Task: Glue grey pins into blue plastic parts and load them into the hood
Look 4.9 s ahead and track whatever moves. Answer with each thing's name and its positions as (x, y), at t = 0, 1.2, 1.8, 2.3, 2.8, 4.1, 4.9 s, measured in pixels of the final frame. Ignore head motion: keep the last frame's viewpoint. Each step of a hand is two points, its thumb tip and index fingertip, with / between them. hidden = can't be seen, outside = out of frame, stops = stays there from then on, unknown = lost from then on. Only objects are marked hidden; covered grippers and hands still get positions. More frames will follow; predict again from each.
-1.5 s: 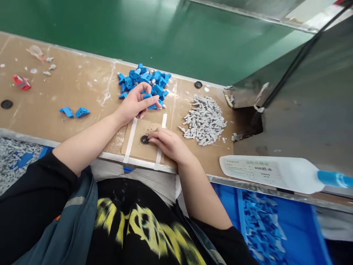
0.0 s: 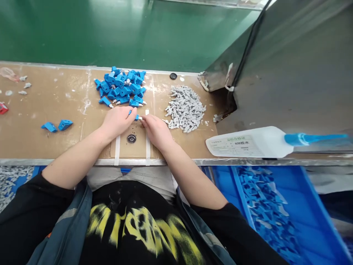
blue plastic part: hidden hidden hidden (121, 93) (123, 109) (132, 116) (124, 115)
grey pin: hidden hidden (163, 113) (134, 138) (128, 140) (138, 118) (130, 114)
left hand: (136, 109)/(131, 121) (137, 104)/(129, 116) (106, 101)/(98, 92) (118, 90)/(119, 84) (128, 92)/(131, 105) (131, 111)/(134, 112) (125, 108)/(122, 109)
right hand: (141, 120)/(138, 121) (137, 119)/(134, 117) (164, 116)/(164, 116) (138, 138)/(132, 138) (137, 144)/(133, 146) (139, 120)/(138, 120) (132, 121)/(131, 114)

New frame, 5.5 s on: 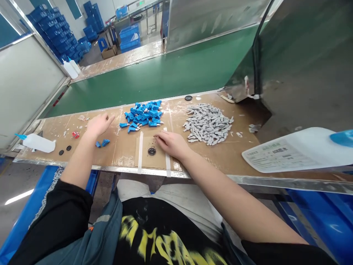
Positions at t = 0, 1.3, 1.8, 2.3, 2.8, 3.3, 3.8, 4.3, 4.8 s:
blue plastic part: (105, 142) (142, 128) (146, 128) (145, 117) (156, 121) (157, 123) (156, 123) (155, 122) (153, 128)
grey pin: hidden hidden hidden (160, 132) (154, 151) (153, 151) (166, 120) (163, 123) (158, 129)
left hand: (115, 117)/(108, 122) (144, 112)/(151, 118) (149, 115)/(156, 117) (149, 116)/(152, 115) (160, 122)/(160, 120) (161, 124)/(161, 122) (161, 124)/(160, 123) (158, 125)/(157, 124) (156, 131)/(154, 129)
right hand: (157, 138)/(153, 138) (181, 125)/(183, 125) (187, 125)/(188, 125) (161, 132)/(159, 132) (157, 150)/(154, 153) (155, 151)/(155, 153) (166, 116)/(168, 120) (163, 125)/(161, 126) (162, 130)/(162, 131)

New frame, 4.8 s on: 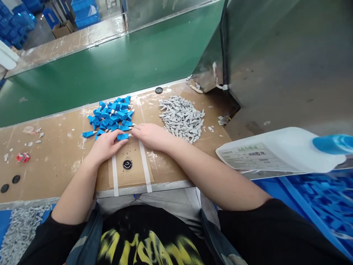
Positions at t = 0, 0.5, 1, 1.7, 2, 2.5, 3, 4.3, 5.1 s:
blue plastic part: (122, 136) (123, 137) (111, 130) hidden hidden hidden hidden hidden hidden
blue plastic part: (88, 134) (88, 134) (84, 131) (78, 126) (95, 128) (110, 126) (112, 132) (122, 139) (122, 139)
grey pin: hidden hidden hidden hidden (155, 131) (128, 149) (124, 169) (128, 136) (128, 138)
left hand: (127, 140)/(126, 136) (128, 139)/(126, 135) (114, 133)/(112, 129) (80, 119)/(77, 109) (93, 116)/(93, 112) (112, 124)/(114, 118) (115, 127)/(119, 130) (124, 128)/(119, 140) (118, 130)/(118, 141)
right hand: (134, 136)/(134, 137) (135, 136)/(133, 137) (144, 114)/(142, 115) (157, 110)/(156, 113) (158, 132)/(158, 130) (128, 147)/(129, 147) (127, 170)/(126, 173) (132, 137)/(132, 137) (128, 140)/(133, 143)

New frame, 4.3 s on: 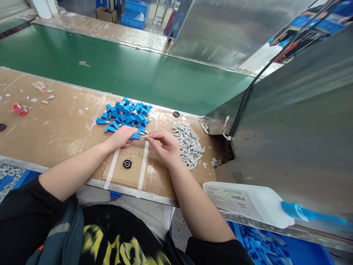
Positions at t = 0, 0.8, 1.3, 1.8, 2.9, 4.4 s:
blue plastic part: (135, 136) (135, 136) (131, 142) (136, 141) (96, 118) hidden
grey pin: (145, 136) (140, 138) (132, 142) (130, 142) hidden hidden
left hand: (143, 128)/(131, 136) (136, 127)/(130, 136) (124, 112)/(132, 123) (128, 119)/(135, 127) (104, 113)/(101, 103) (88, 140)/(79, 113)
right hand: (148, 139)/(148, 139) (141, 140)/(141, 145) (133, 143)/(136, 149) (131, 145)/(130, 147) (166, 160)/(166, 161) (151, 158)/(158, 147)

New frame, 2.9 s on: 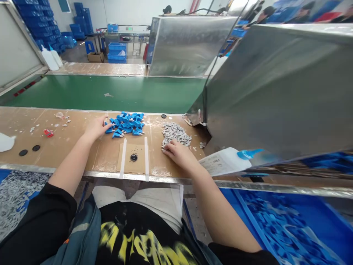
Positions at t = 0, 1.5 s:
left hand: (113, 124)/(110, 118) (105, 145)/(97, 126)
right hand: (166, 151)/(167, 153) (154, 151)/(158, 142)

